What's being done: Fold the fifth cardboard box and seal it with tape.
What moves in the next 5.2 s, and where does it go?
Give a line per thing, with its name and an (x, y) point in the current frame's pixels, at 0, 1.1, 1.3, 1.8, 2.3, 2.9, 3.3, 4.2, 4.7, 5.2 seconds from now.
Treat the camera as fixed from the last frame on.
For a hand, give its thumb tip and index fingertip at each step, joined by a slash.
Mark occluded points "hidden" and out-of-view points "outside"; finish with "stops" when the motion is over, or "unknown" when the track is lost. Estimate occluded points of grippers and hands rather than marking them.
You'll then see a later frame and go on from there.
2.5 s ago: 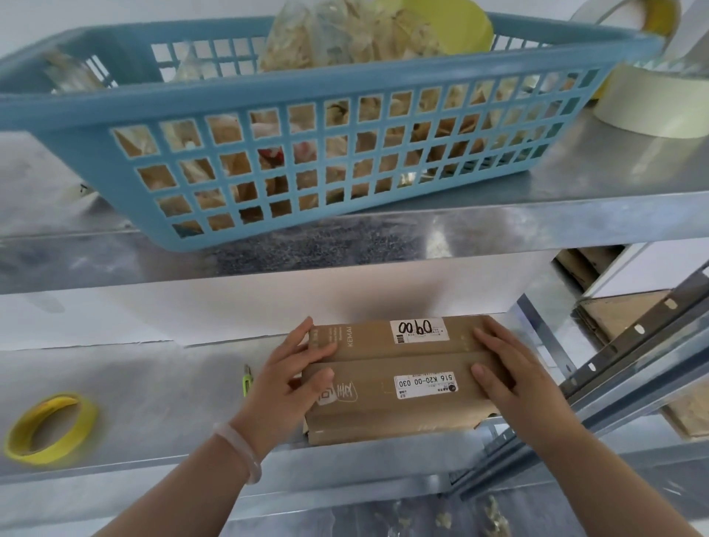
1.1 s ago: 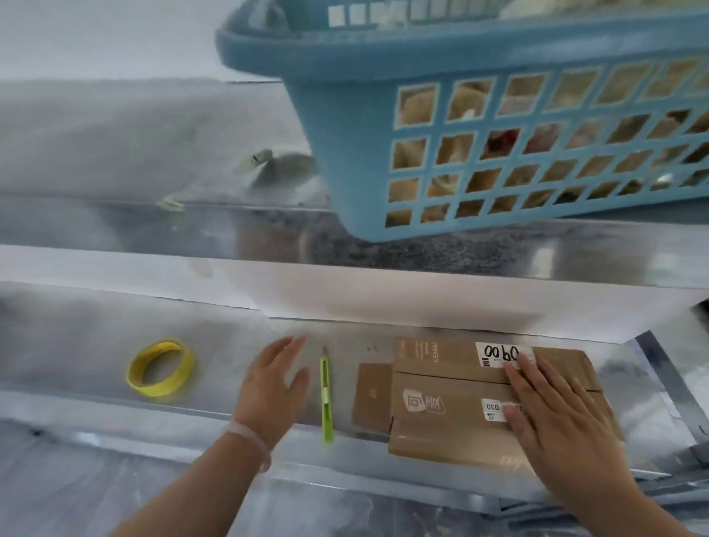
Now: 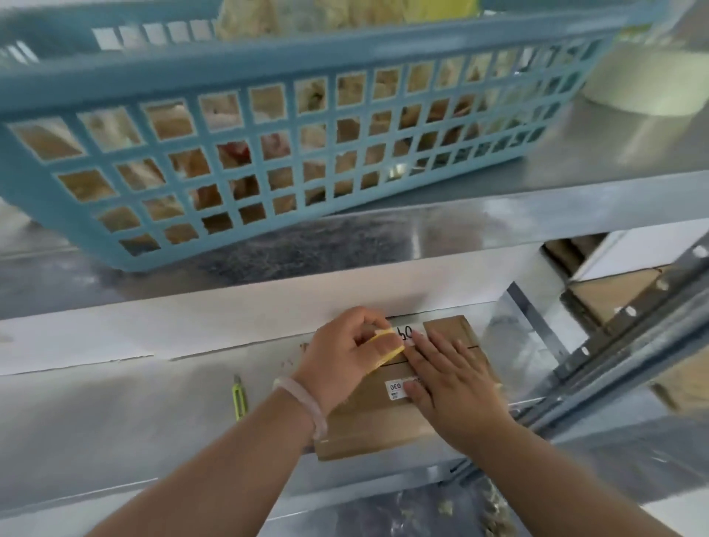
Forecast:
yellow tape roll: (383, 343) (411, 348) (414, 350) (420, 349) (420, 348) (425, 339) (421, 343) (438, 337) (441, 338) (434, 341)
left hand: (401, 336)/(393, 330) (408, 307)/(410, 333) (411, 310)/(411, 333) (427, 299)/(414, 329) (419, 359)/(403, 359) (430, 332)/(397, 345) (422, 322)/(415, 332) (415, 330)/(407, 341) (447, 335)/(430, 321) (453, 337)/(435, 326)
right hand: (409, 370)/(413, 352) (418, 337)/(414, 346) (419, 337)/(415, 346) (415, 340)/(431, 340) (443, 328)/(456, 332) (443, 329)/(465, 313) (442, 334)/(464, 317) (484, 332)/(506, 315) (508, 339)/(531, 323) (469, 346)/(483, 345)

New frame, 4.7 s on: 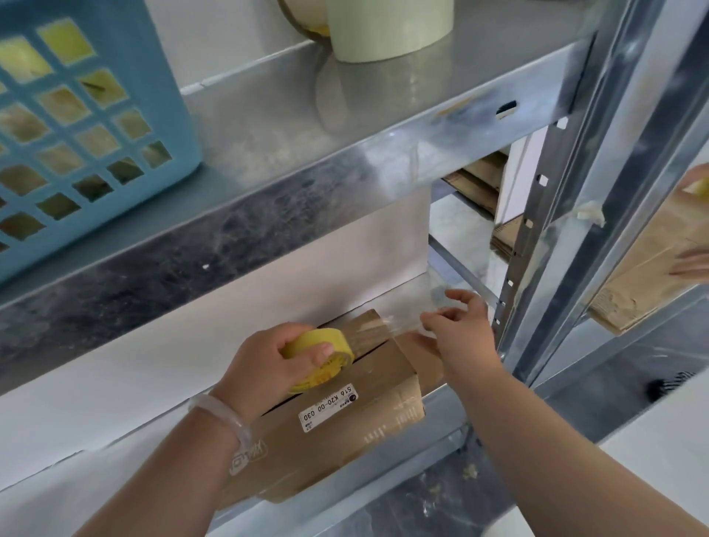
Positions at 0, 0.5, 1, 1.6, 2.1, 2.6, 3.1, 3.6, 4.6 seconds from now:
brown cardboard box with white labels: (327, 410) (327, 410) (327, 410) (329, 413) (328, 413) (312, 410) stops
yellow tape roll: (318, 358) (317, 360) (318, 359) (317, 356) (307, 365) (230, 399) (151, 454) (165, 463) (178, 461)
left hand: (331, 349)/(325, 332) (331, 351)/(329, 337) (331, 350)/(327, 335) (333, 345)/(328, 339) (328, 347)/(318, 345) (247, 383)/(226, 399) (171, 417)/(138, 452) (190, 433)/(163, 457) (201, 430)/(175, 456)
right hand: (422, 318)/(442, 293) (392, 335)/(413, 327) (396, 344)/(409, 350) (350, 399)/(348, 312) (350, 385)/(352, 312) (349, 383)/(344, 320) (349, 383)/(345, 328) (349, 379)/(324, 308) (306, 395)/(313, 363)

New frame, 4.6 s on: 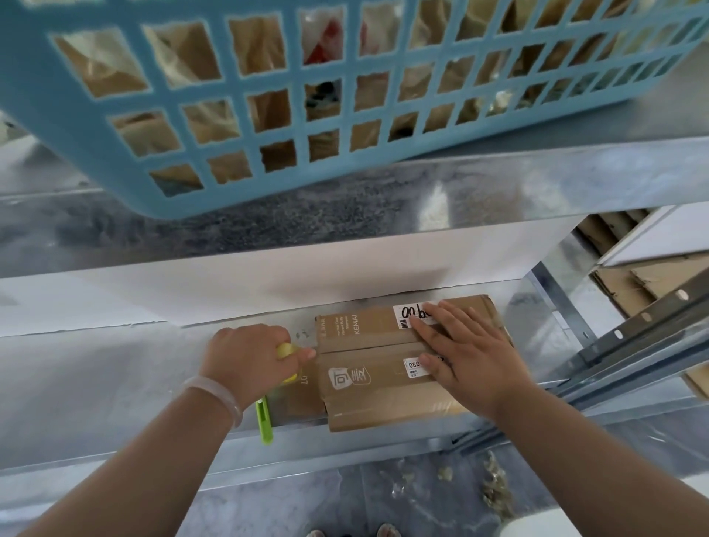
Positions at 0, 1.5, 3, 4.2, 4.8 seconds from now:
yellow tape roll: (282, 361) (254, 373) (266, 362) hidden (225, 365)
green utility knife: (263, 412) (263, 412) (312, 396) (290, 397) (534, 330)
left hand: (312, 342)/(276, 356) (284, 373)/(287, 350) (286, 354)/(286, 352) (247, 339)/(243, 345) (255, 388)/(263, 371)
right hand: (422, 347)/(418, 322) (332, 390)/(355, 329) (326, 422)/(313, 401) (310, 425)/(298, 372) (546, 367)/(544, 343)

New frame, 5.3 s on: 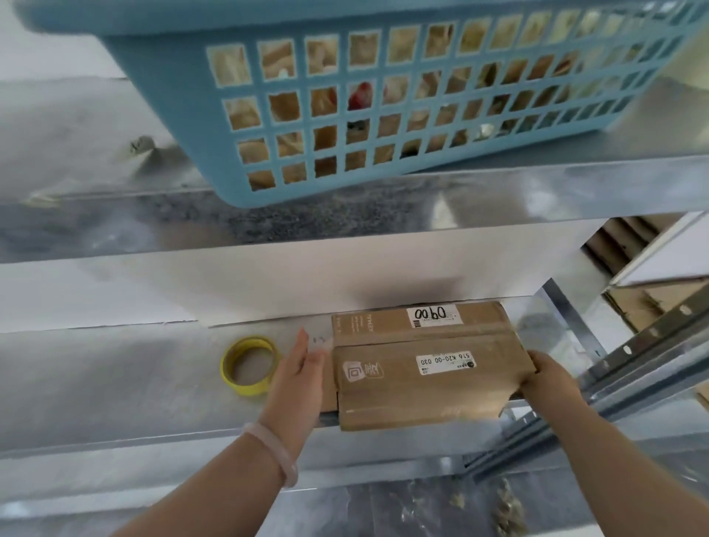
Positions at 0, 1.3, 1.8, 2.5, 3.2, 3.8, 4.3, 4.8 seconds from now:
brown cardboard box with white labels: (427, 363) (420, 368) (421, 370) (424, 335) (296, 340) stops
yellow tape roll: (250, 365) (250, 365) (250, 365) (250, 365) (247, 369) (193, 332) (174, 349) (185, 354)
left hand: (320, 354)/(309, 329) (357, 331)/(359, 337) (338, 342)/(338, 328) (328, 379)/(328, 357) (251, 400)/(258, 388) (189, 358)/(201, 331) (183, 354)/(180, 363) (157, 362)/(172, 356)
right hand: (527, 382)/(516, 361) (464, 325)/(478, 347) (490, 334)/(484, 344) (453, 360)/(469, 269) (353, 350)/(354, 287) (201, 338)/(215, 302) (212, 338)/(217, 351) (292, 311)/(279, 329)

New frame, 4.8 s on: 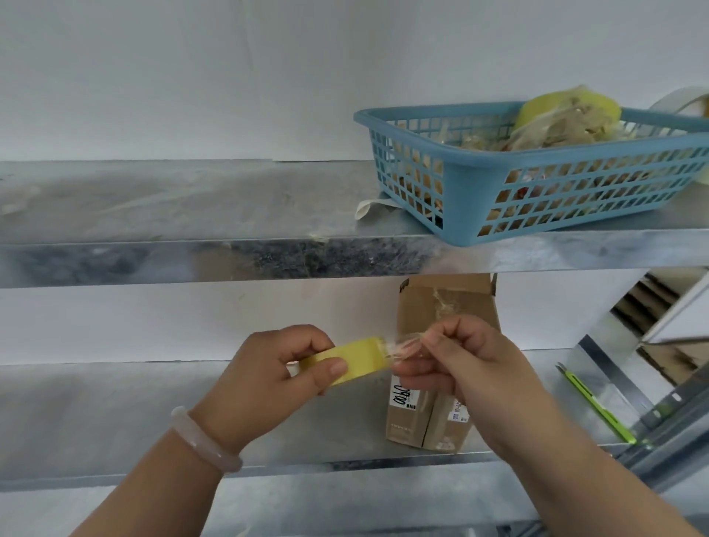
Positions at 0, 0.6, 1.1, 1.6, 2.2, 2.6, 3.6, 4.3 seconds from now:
brown cardboard box with white labels: (441, 360) (441, 360) (441, 360) (441, 360) (441, 346) (439, 349) (443, 354) (443, 354)
yellow tape roll: (346, 361) (364, 337) (369, 329) (372, 329) (364, 334) (344, 355) (367, 347) (367, 360)
green utility knife: (596, 403) (596, 403) (596, 403) (596, 403) (596, 403) (596, 403) (596, 403) (584, 385)
left hand: (344, 360)/(338, 361) (380, 334)/(348, 337) (394, 331)/(356, 333) (397, 335)/(365, 336) (382, 343)/(382, 317) (388, 358)/(378, 324) (382, 344)/(378, 352) (376, 349)/(373, 356)
right hand: (428, 331)/(422, 343) (532, 343)/(524, 351) (535, 354)/(525, 365) (479, 377)/(496, 383) (455, 345)/(451, 316) (456, 345)/(453, 319) (574, 383)/(592, 359) (597, 422)/(582, 399)

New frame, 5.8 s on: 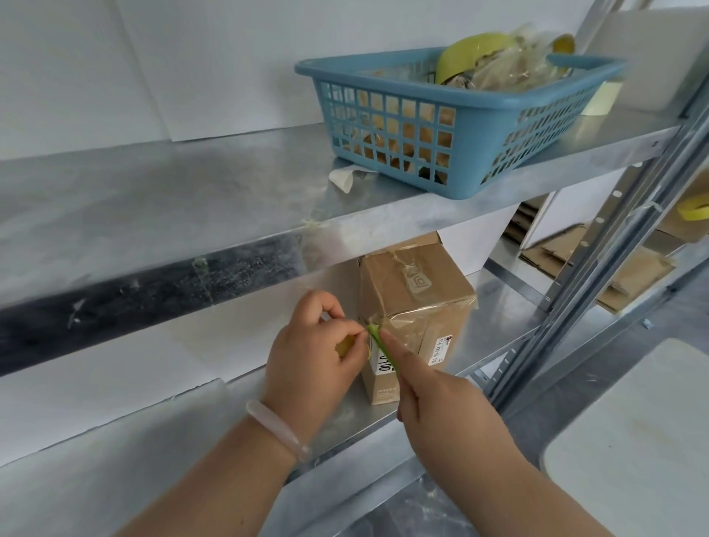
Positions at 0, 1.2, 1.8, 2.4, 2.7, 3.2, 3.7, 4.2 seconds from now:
brown cardboard box with white labels: (417, 310) (417, 310) (428, 299) (427, 300) (426, 302) (413, 328) (425, 303) (399, 306)
yellow tape roll: (345, 343) (302, 391) (326, 392) stops
green utility knife: (382, 345) (452, 331) (500, 337) (500, 337) (500, 337) (500, 337) hidden hidden
left hand: (364, 334)/(359, 340) (330, 382)/(326, 363) (417, 289)/(370, 265) (388, 283)/(374, 259) (391, 292)/(372, 263) (320, 325)/(330, 296) (349, 392)/(351, 368) (364, 415)/(371, 429)
right hand: (399, 370)/(378, 318) (463, 344)/(442, 321) (440, 283)/(445, 245) (459, 276)/(443, 251) (464, 275)/(438, 252) (475, 330)/(460, 320) (501, 345)/(522, 286) (425, 315)/(415, 277)

